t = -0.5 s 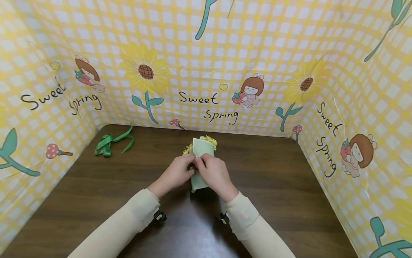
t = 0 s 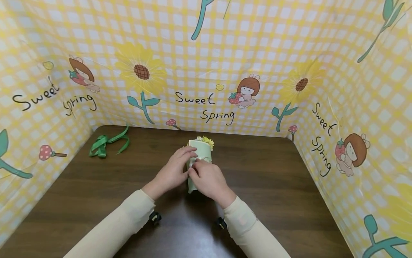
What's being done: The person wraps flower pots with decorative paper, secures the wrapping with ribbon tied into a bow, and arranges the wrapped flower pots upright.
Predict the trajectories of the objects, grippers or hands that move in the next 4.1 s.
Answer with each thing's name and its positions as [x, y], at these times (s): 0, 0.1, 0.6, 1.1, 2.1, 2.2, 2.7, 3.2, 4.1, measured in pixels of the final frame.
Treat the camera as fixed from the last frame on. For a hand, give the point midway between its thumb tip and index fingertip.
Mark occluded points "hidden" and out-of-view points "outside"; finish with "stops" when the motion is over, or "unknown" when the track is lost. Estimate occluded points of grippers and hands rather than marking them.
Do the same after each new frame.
left hand: [188, 163] [188, 164] [187, 161] [190, 163] [198, 163] [200, 163] [200, 165] [198, 175] [180, 187]
right hand: [186, 171] [185, 171] [182, 175] [193, 176] [203, 183] [203, 182] [199, 158] [197, 159] [185, 164]

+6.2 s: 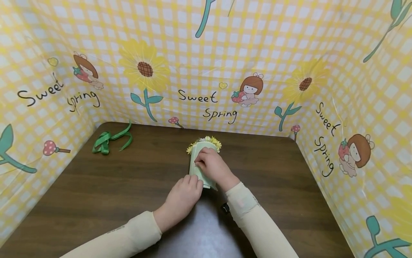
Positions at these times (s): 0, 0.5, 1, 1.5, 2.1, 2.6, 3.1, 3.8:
left hand: [188, 183] [197, 167] [199, 169] [195, 170] [195, 172] [197, 172] [199, 168] [196, 173]
right hand: [189, 162] [195, 153] unknown

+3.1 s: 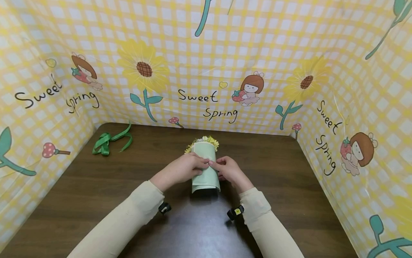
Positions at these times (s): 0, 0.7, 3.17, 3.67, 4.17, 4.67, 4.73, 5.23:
green satin ribbon: [107, 141] [107, 141] [108, 139] [108, 141] [157, 135] [172, 150] stops
left hand: [200, 168] [197, 173] [117, 153] [133, 140] [210, 122] [198, 164] [199, 167] [204, 170]
right hand: [207, 162] [202, 165] [197, 171] [197, 172] [195, 172] [195, 172] [196, 171] [210, 160]

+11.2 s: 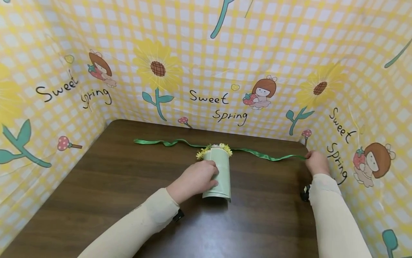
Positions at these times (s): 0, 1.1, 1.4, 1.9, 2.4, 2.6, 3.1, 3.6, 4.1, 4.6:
flower pot wrapped in pale green paper: [216, 172] [217, 172] [216, 172] [218, 158] [216, 141] [215, 141] [216, 142] [216, 142] [215, 146] [216, 162]
green satin ribbon: hidden [246, 148] [246, 148] [246, 148] [246, 148] [246, 148] [246, 148] [246, 148] [253, 154] [253, 167]
left hand: [210, 179] [206, 169] [204, 176] [205, 162] [205, 144] [205, 143] [203, 139] [204, 141] [205, 147] [204, 161]

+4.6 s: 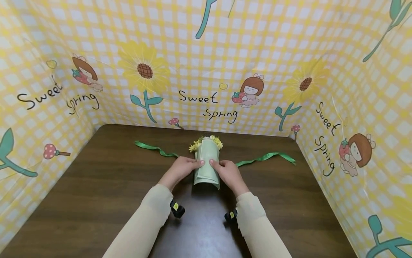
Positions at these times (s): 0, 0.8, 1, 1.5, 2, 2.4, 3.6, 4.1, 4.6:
flower pot wrapped in pale green paper: [207, 161] [208, 174] [207, 175] [206, 174] [207, 174] [207, 174] hidden [208, 170] [207, 172]
green satin ribbon: [239, 164] [238, 174] [238, 174] [238, 174] [238, 174] [191, 180] [207, 162] [237, 173] [237, 173]
left hand: [195, 161] [194, 175] [194, 174] [194, 174] [180, 164] [164, 162] [261, 177] [213, 171] [202, 179]
right hand: [207, 162] [206, 168] [200, 172] [198, 175] stops

